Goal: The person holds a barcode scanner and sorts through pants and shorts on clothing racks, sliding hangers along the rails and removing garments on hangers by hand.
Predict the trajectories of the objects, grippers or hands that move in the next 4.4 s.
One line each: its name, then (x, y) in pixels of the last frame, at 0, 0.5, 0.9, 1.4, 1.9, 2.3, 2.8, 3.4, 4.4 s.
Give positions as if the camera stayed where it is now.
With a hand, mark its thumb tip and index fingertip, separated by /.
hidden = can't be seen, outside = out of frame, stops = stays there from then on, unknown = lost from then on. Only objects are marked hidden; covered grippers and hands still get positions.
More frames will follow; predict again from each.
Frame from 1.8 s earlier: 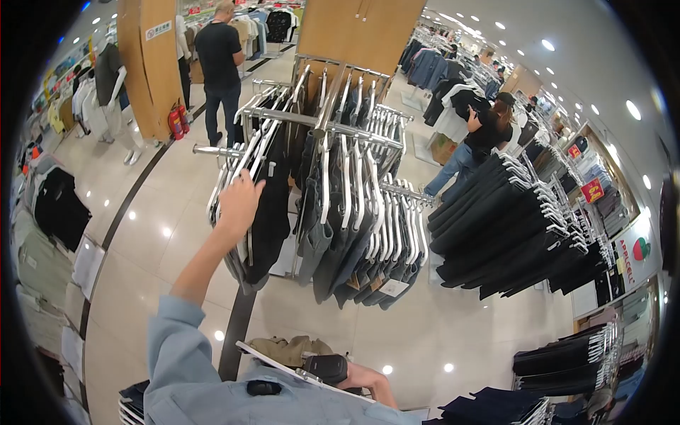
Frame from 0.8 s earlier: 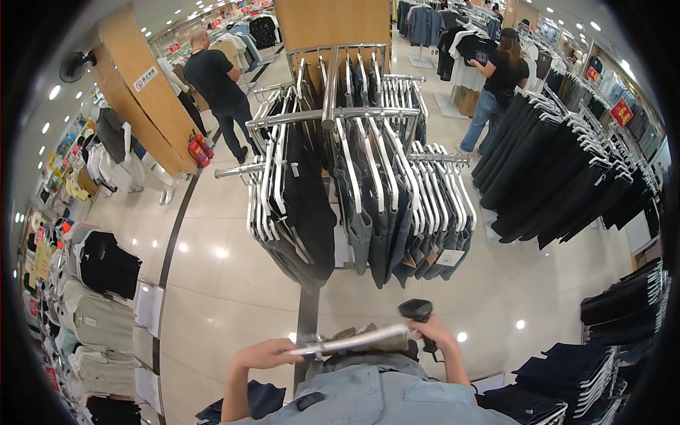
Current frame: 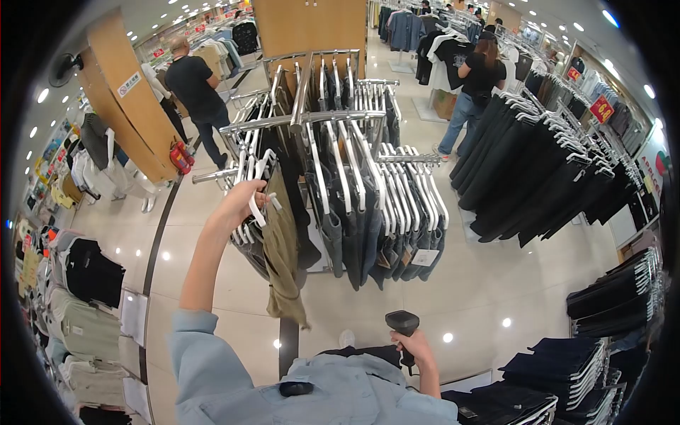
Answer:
black barcode scanner: (402, 323) (398, 322) (395, 322) (399, 324) (412, 324) (438, 325) (491, 316) (525, 332) (558, 273)
khaki shorts on hanger: (282, 250) (313, 233) (298, 213) (298, 213) (298, 213) (298, 213) hidden hidden hidden
left hand: (263, 181)/(265, 188) (289, 170)/(288, 180) (268, 149)/(246, 138) (288, 168)/(271, 141) (292, 179)/(303, 165) (374, 167)/(373, 145) (398, 199)/(390, 173) (456, 226)/(452, 201) (530, 210)/(521, 202)
right hand: (392, 334)/(394, 333) (389, 333)/(391, 335) (386, 333)/(388, 335) (391, 336)/(393, 338) (404, 335)/(405, 339) (431, 335)/(430, 338) (486, 325)/(483, 329) (520, 336)/(516, 338) (554, 273)/(551, 279)

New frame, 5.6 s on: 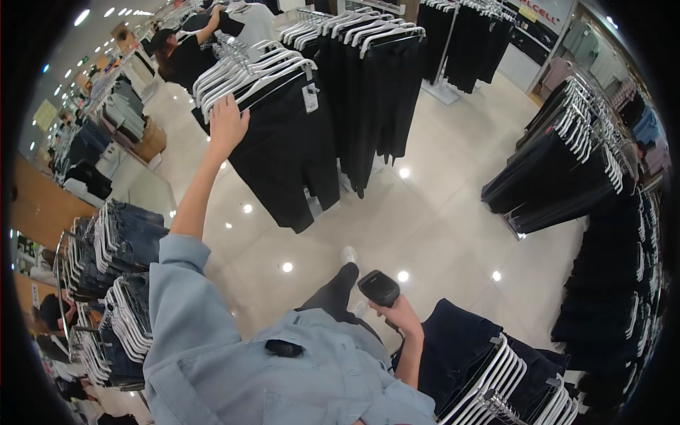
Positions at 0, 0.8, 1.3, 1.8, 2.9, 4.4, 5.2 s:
black barcode scanner: (378, 288) (388, 174) (359, 132) (360, 123) (396, 116) (398, 115) (366, 134)
black shorts on white hanger: (285, 149) (281, 145) (290, 141) (289, 140) (276, 169) (301, 157) (290, 138)
left hand: (246, 110)/(231, 93) (260, 73)/(256, 86) (258, 74)/(260, 88) (259, 74)/(261, 86) (241, 78)/(250, 95) (255, 81)/(263, 101) (247, 72)/(253, 87)
right hand: (372, 306)/(376, 307) (374, 180)/(380, 184) (348, 139)/(352, 140) (350, 130)/(355, 133) (397, 124)/(404, 125) (402, 123)/(395, 121) (370, 141)/(371, 140)

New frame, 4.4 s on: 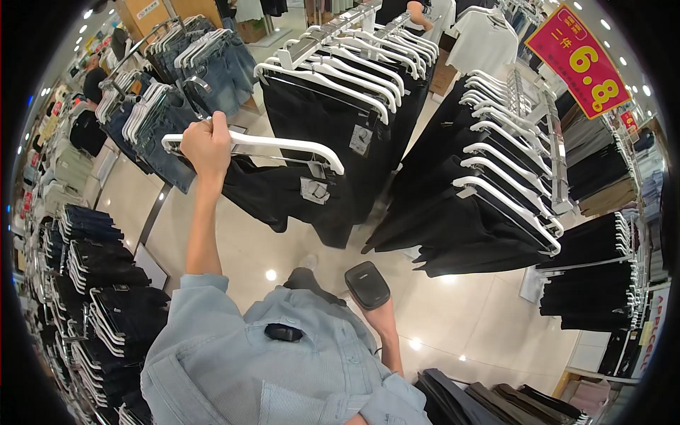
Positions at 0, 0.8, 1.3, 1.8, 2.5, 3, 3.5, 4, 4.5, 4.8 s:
black barcode scanner: (367, 285) (341, 251) (313, 246) (302, 235) (284, 230) (269, 207) (283, 188) (287, 182) (296, 179) (299, 182)
black shorts on white hanger: (282, 191) (303, 167) (318, 160) (319, 157) (322, 167) (325, 168) (323, 164) (305, 149) stops
black shorts on white hanger: (324, 127) (324, 127) (324, 127) (324, 127) (324, 127) (324, 127) (324, 127) (324, 127) (297, 60) (302, 57)
bunch of black shorts on hangers: (351, 62) (351, 62) (351, 62) (351, 62) (351, 62) (351, 62) (351, 62) (351, 62) (370, 63) (382, 57)
left hand: (216, 111)/(217, 135) (274, 77)/(267, 99) (297, 75)/(289, 94) (297, 89)/(288, 99) (291, 93)/(283, 106) (293, 98)/(287, 98) (284, 100)/(289, 90) (291, 68)/(298, 53) (325, 60)/(331, 49) (337, 50)/(343, 40)
right hand: (351, 295)/(357, 283) (328, 259)/(337, 259) (299, 251)/(308, 253) (287, 240)/(297, 243) (268, 233)/(277, 240) (253, 210)/(267, 211) (268, 187)/(280, 190) (274, 185)/(282, 191) (281, 181)/(291, 187) (286, 184)/(292, 192)

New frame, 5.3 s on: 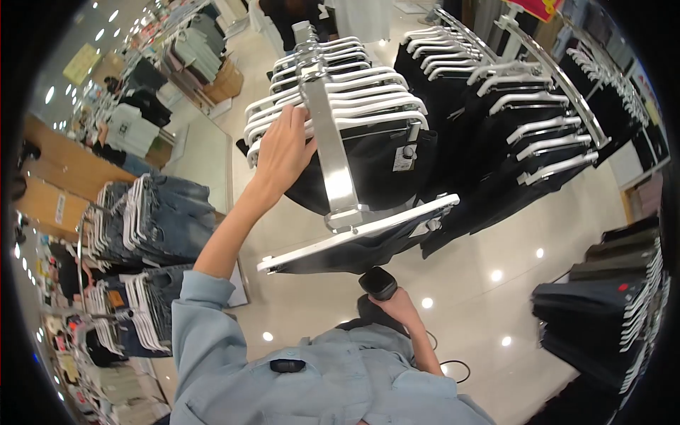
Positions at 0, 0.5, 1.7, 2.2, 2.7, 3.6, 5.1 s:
black barcode scanner: (377, 284) (381, 291) (356, 332) (318, 340) (328, 343) (414, 303) (416, 303)
black shorts on white hanger: (356, 170) (358, 173) (206, 319) (208, 362) (235, 369) (333, 330) (375, 255)
left hand: (318, 135)/(305, 116) (336, 139)/(325, 136) (150, 318)/(155, 330) (137, 351)/(144, 365) (154, 368)/(161, 379) (305, 333)/(288, 343) (349, 243)/(330, 248)
right hand: (371, 299)/(379, 292) (374, 306)/(380, 298) (355, 348)/(359, 339) (315, 357)/(316, 347) (328, 358)/(332, 350) (397, 310)/(399, 313) (399, 307)/(400, 309)

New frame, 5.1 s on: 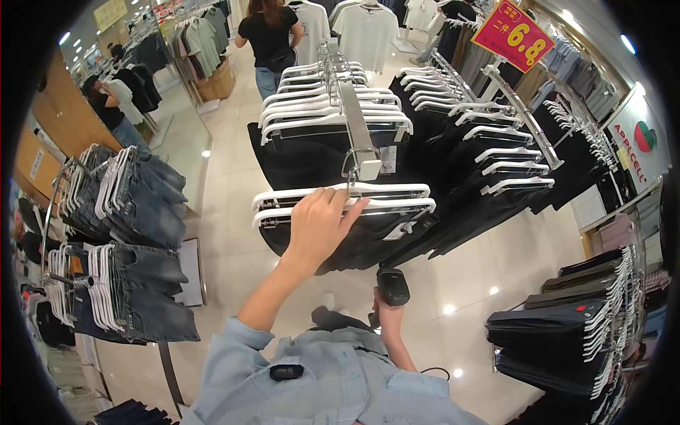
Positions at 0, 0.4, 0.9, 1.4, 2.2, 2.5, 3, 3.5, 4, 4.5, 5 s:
black barcode scanner: (392, 287) (375, 283) (367, 280) (358, 276) (353, 264) (361, 265) (357, 268) (371, 276) (366, 296) (321, 298) (292, 304)
black shorts on white hanger: (359, 239) (342, 236) stops
black shorts on white hanger: (319, 157) (319, 157) (319, 157) (319, 157) (319, 157) (344, 159) (340, 166) (324, 176) (235, 215) (182, 301) (185, 326)
left hand: (359, 201)/(342, 203) (310, 169)/(304, 169) (309, 197)/(299, 206) (300, 199)/(294, 205) (335, 123)/(332, 108) (333, 125)/(335, 112) (343, 130)/(328, 131) (343, 145)/(329, 143) (218, 175)/(208, 184) (130, 277)/(128, 300) (139, 295)/(135, 317)
right hand: (377, 289)/(377, 292) (358, 288)/(362, 293) (352, 284)/(355, 291) (347, 284)/(353, 283) (342, 268)/(347, 269) (348, 269)/(352, 274) (341, 276)/(346, 278) (358, 283)/(361, 286) (356, 306)/(360, 303) (318, 310)/(320, 304) (297, 320)/(299, 313)

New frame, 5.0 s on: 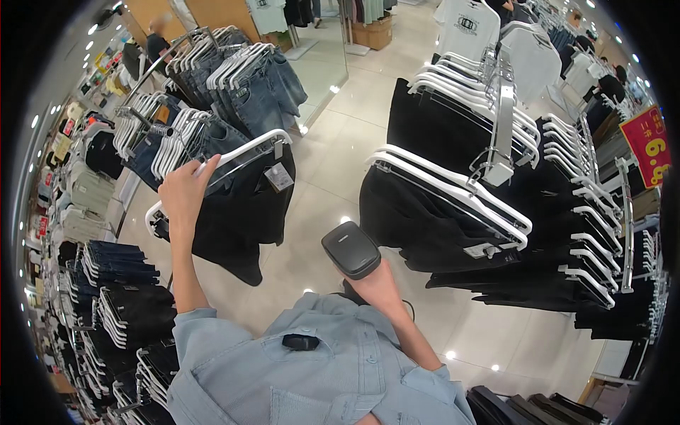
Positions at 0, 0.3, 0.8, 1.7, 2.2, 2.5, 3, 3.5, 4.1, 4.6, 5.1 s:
black barcode scanner: (351, 251) (349, 255) (346, 258) (349, 263) (371, 281) (395, 281) (460, 336) (453, 320) (445, 312) (432, 289) (431, 276)
black shorts on white hanger: (236, 212) (252, 220) (266, 216) (258, 211) (262, 244) (316, 254) (418, 277) (448, 247) (444, 238) (446, 232) (456, 225)
left hand: (216, 158)/(197, 175) (226, 163)/(207, 179) (230, 166)/(212, 186) (237, 166)/(219, 178) (246, 219)/(219, 216) (313, 229)/(282, 218) (431, 256)/(410, 235) (487, 211)/(461, 195) (473, 211)/(457, 197) (460, 202)/(464, 156) (437, 202)/(459, 168)
right hand: (345, 267)/(350, 264) (348, 273)/(353, 273) (342, 275)/(350, 268) (350, 279)/(355, 277) (367, 296)/(375, 292) (379, 290)/(384, 287) (444, 324)/(441, 327) (435, 312)/(435, 314) (424, 307)/(429, 307) (414, 283)/(415, 288) (415, 270)/(415, 276)

